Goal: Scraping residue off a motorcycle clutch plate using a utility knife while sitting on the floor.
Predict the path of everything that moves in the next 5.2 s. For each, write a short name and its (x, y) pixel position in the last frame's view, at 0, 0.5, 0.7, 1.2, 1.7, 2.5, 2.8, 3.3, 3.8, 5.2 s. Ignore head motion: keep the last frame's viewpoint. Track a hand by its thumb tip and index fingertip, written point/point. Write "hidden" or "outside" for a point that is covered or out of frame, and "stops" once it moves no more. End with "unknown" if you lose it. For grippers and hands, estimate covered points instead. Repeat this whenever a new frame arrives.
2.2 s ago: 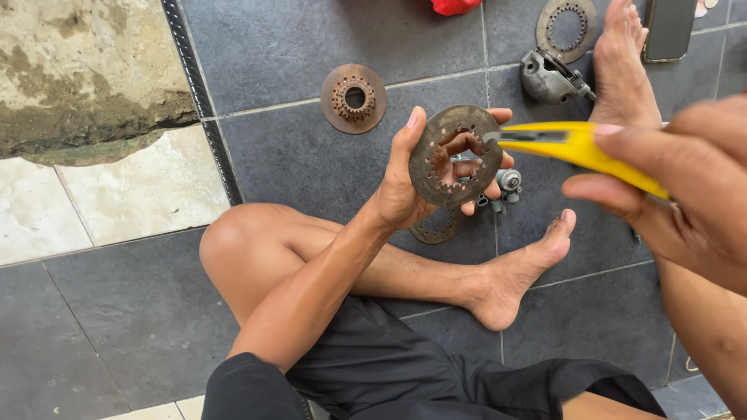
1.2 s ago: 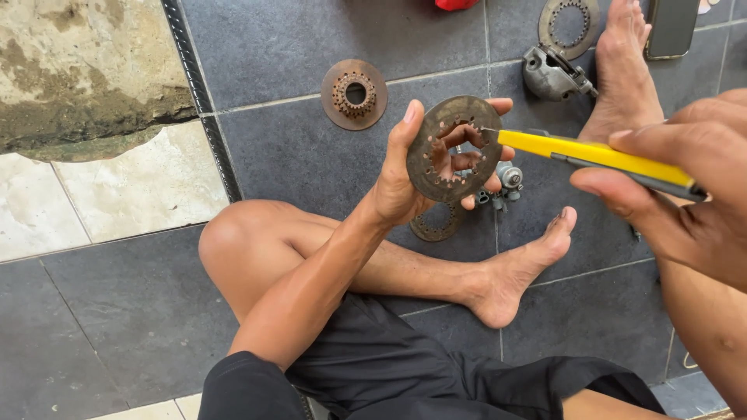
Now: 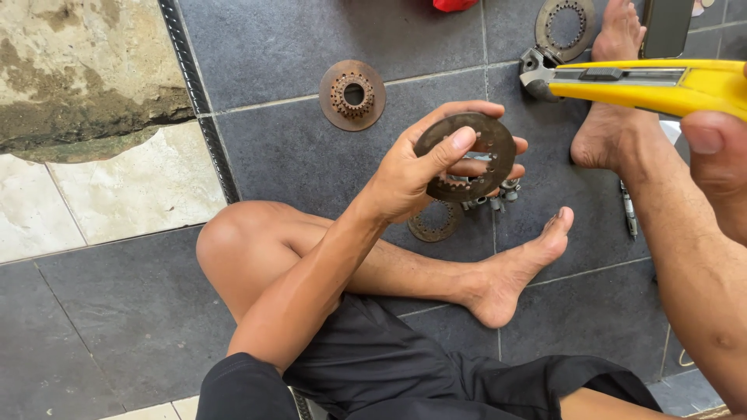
worn brown toothed clutch plate: (465, 157) (459, 144) (460, 145) (454, 149) stops
yellow utility knife: hidden hidden (608, 98) (533, 104) (528, 121) (521, 157) (523, 157) (567, 122) (590, 139) (588, 133)
left hand: (454, 128)/(494, 106) (413, 101)/(480, 83) (418, 105)/(482, 83) (410, 104)/(489, 98) (407, 93)/(497, 97) (406, 98)/(493, 100) (406, 99)/(494, 99) (407, 102)/(491, 94) (400, 100)/(488, 98) (407, 100)/(487, 98)

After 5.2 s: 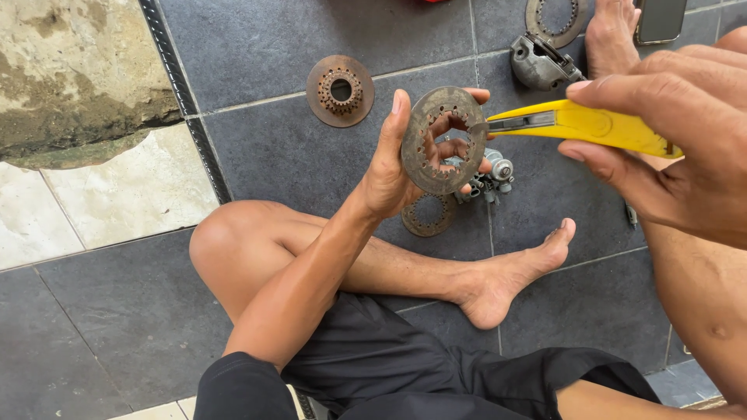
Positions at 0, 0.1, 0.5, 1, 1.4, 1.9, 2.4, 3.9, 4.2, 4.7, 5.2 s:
worn brown toothed clutch plate: (444, 141) (445, 140) (442, 135) (440, 132) (442, 130) (439, 128) (440, 130) (443, 131) (441, 130) (436, 126) (447, 135)
yellow utility knife: (581, 124) (572, 129) (585, 127) (582, 122) (568, 134) (556, 140) (538, 150) (560, 132) (559, 126) (559, 133) (566, 136)
left hand: (396, 97)/(478, 91) (397, 97)/(481, 92) (392, 96)/(475, 84) (388, 96)/(470, 78) (388, 94)/(476, 81) (383, 92)/(475, 82) (387, 92)/(478, 86) (393, 92)/(482, 88) (392, 92)/(479, 85) (385, 91)/(475, 80) (400, 93)/(486, 91)
right hand: (579, 146)/(585, 94) (578, 146)/(570, 102) (576, 148)/(607, 98) (572, 141)/(604, 95) (589, 143)/(566, 117) (561, 161)/(579, 114) (584, 177)/(561, 169) (594, 152)/(571, 117) (592, 149)/(580, 102) (565, 157)/(599, 121) (570, 139)/(602, 105)

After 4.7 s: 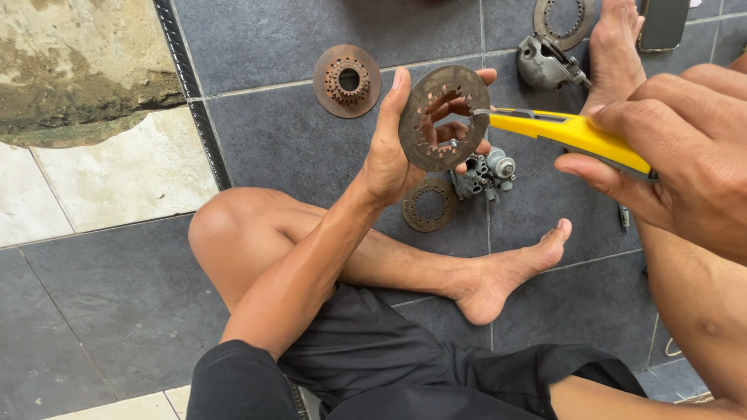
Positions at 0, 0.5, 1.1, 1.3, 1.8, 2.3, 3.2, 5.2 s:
worn brown toothed clutch plate: (445, 119) (455, 129) (452, 128) (453, 126) (451, 125) (451, 125) (451, 126) (467, 88)
yellow utility knife: (567, 132) (576, 134) (586, 126) (588, 122) (578, 123) (572, 125) (568, 124) hidden
left hand: (396, 81)/(485, 75) (411, 84)/(496, 87) (409, 84)/(494, 87) (408, 84)/(495, 85) (405, 83)/(494, 84) (406, 83)/(491, 84) (408, 83)/(495, 86) (435, 51)/(498, 48)
right hand: (572, 155)/(607, 121) (579, 138)/(613, 104) (576, 149)/(611, 104) (591, 128)/(605, 90) (589, 147)/(586, 106) (582, 151)/(583, 112) (584, 156)/(594, 125) unknown

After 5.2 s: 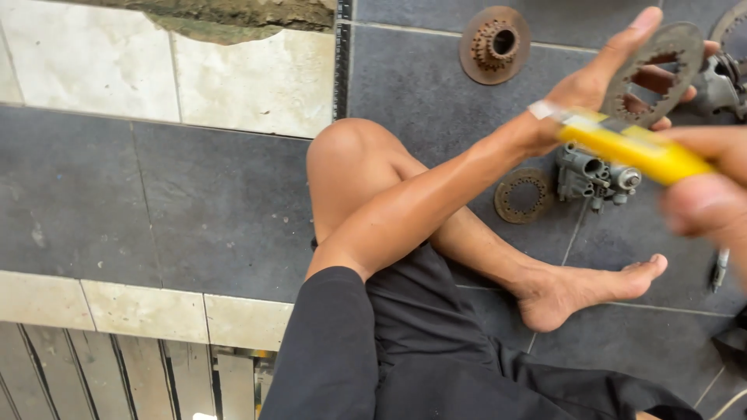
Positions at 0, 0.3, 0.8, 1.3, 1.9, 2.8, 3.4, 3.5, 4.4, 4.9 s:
worn brown toothed clutch plate: (652, 77) (675, 75) (691, 64) (659, 97) (662, 86) (701, 155) (698, 155) (694, 147) (701, 139) (688, 132)
yellow utility knife: hidden (343, 210) (632, 71) outside outside outside outside outside outside outside
left hand: (640, 24)/(713, 42) (652, 32)/(704, 19) (629, 117)/(668, 31) (636, 17)/(735, 60) (644, 17)/(730, 36) (695, 130)/(740, 119) (693, 126)/(737, 118) (687, 120)/(734, 111) (689, 118)/(743, 99) (670, 109)/(732, 94)

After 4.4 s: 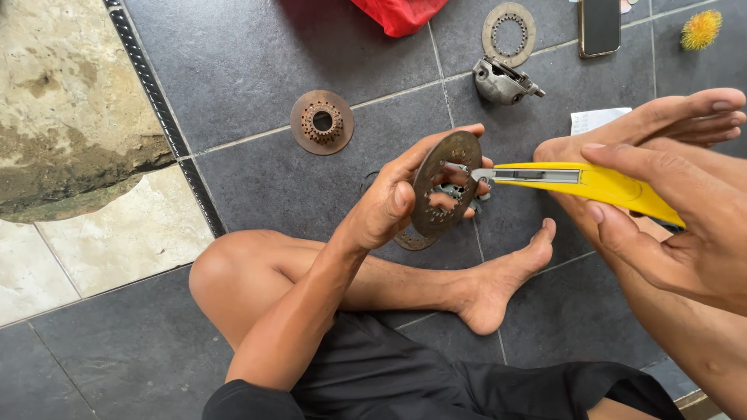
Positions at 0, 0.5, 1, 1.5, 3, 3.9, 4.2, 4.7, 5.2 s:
worn brown toothed clutch plate: (446, 184) (438, 180) (443, 181) (445, 174) (441, 165) (409, 156) stops
yellow utility knife: (584, 182) (587, 184) (599, 169) (604, 159) hidden (555, 151) (551, 146) (548, 148) (558, 145)
left hand: (404, 194)/(473, 131) (391, 191)/(468, 128) (390, 188)/(470, 128) (391, 182)/(461, 108) (399, 188)/(452, 103) (357, 167)/(423, 91) (356, 165)/(425, 90) (356, 168)/(427, 92) (359, 168)/(432, 98)
right hand: (612, 203)/(596, 147) (604, 213)/(603, 156) (573, 182)/(615, 151) (578, 195)/(577, 168) unknown

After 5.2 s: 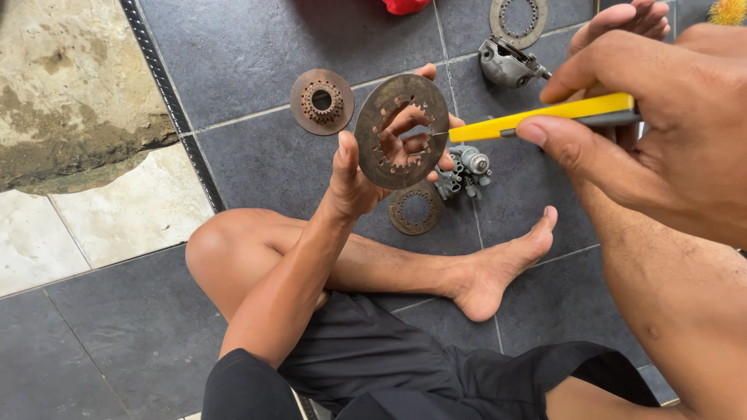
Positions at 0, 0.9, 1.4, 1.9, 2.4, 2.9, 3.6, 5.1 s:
worn brown toothed clutch plate: (402, 132) (404, 132) (410, 136) (415, 140) (415, 142) (412, 139) stops
yellow utility knife: (543, 118) (548, 119) (554, 124) (557, 116) (559, 142) (550, 123) (551, 141) (540, 146)
left hand: (343, 140)/(425, 75) (348, 142)/(426, 84) (356, 148)/(434, 90) (361, 152)/(440, 101) (361, 155)/(438, 90) (357, 152)/(438, 105) (356, 151)/(435, 96) (353, 145)/(432, 87)
right hand: (548, 124)/(560, 94) (553, 135)/(564, 102) (552, 140)/(569, 112) (563, 142)/(568, 99) (559, 155)/(560, 121) (558, 154)/(556, 114) (561, 158)/(553, 108) (547, 160)/(546, 104)

